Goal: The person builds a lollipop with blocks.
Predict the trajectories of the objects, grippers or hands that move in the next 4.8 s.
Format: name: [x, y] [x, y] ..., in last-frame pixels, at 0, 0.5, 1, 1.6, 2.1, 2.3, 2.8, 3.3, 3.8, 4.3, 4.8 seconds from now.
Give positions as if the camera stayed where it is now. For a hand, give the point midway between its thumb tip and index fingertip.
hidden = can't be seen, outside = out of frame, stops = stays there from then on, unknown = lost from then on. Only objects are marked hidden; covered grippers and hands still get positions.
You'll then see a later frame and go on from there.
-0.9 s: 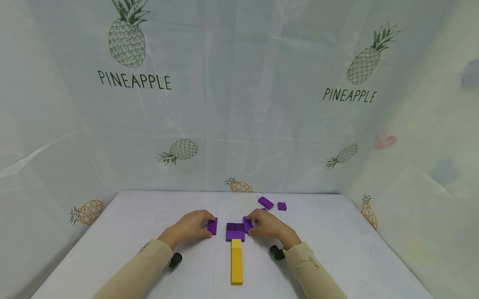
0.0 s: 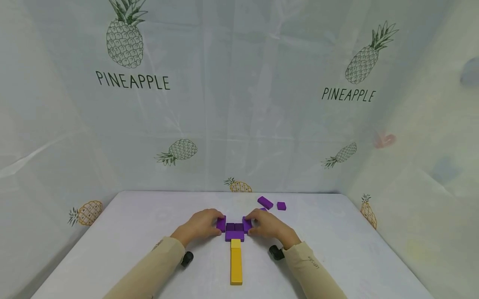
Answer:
small purple square block: [263, 210] [263, 210] [263, 210] [263, 210] [263, 210] [264, 212] [259, 212] [257, 212] [251, 212] [237, 213] [230, 219]
right hand: [247, 229] [247, 230] [247, 230] [247, 229] [260, 218] [263, 218] [260, 217] [257, 216] [252, 215] [237, 216] [230, 221]

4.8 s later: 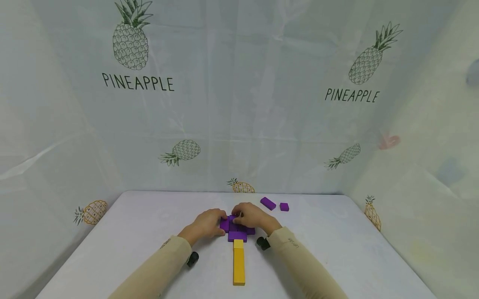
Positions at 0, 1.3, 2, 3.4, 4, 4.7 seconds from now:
small purple square block: [284, 207] [284, 207] [284, 206] [272, 213] [255, 213] [242, 218]
right hand: [233, 221] [255, 210] [282, 210] [270, 218] [253, 217] [239, 221]

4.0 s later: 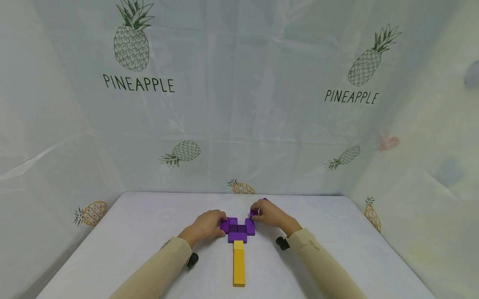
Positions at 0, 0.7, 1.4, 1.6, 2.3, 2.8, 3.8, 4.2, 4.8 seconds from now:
small purple square block: [254, 213] [242, 219] stops
right hand: [252, 217] [239, 222] [239, 224] [239, 224] [249, 227] [250, 229] [262, 209] [265, 207] [267, 207]

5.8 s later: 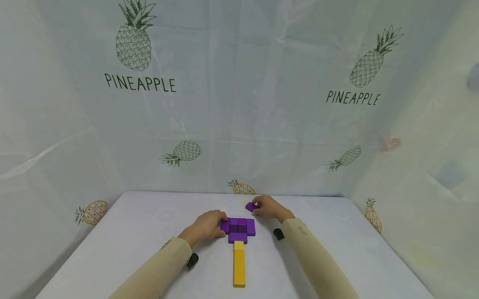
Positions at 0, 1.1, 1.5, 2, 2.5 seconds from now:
purple rectangular block: [253, 207] [240, 213] stops
right hand: [253, 212] [240, 215] [238, 216] [236, 217] [240, 211]

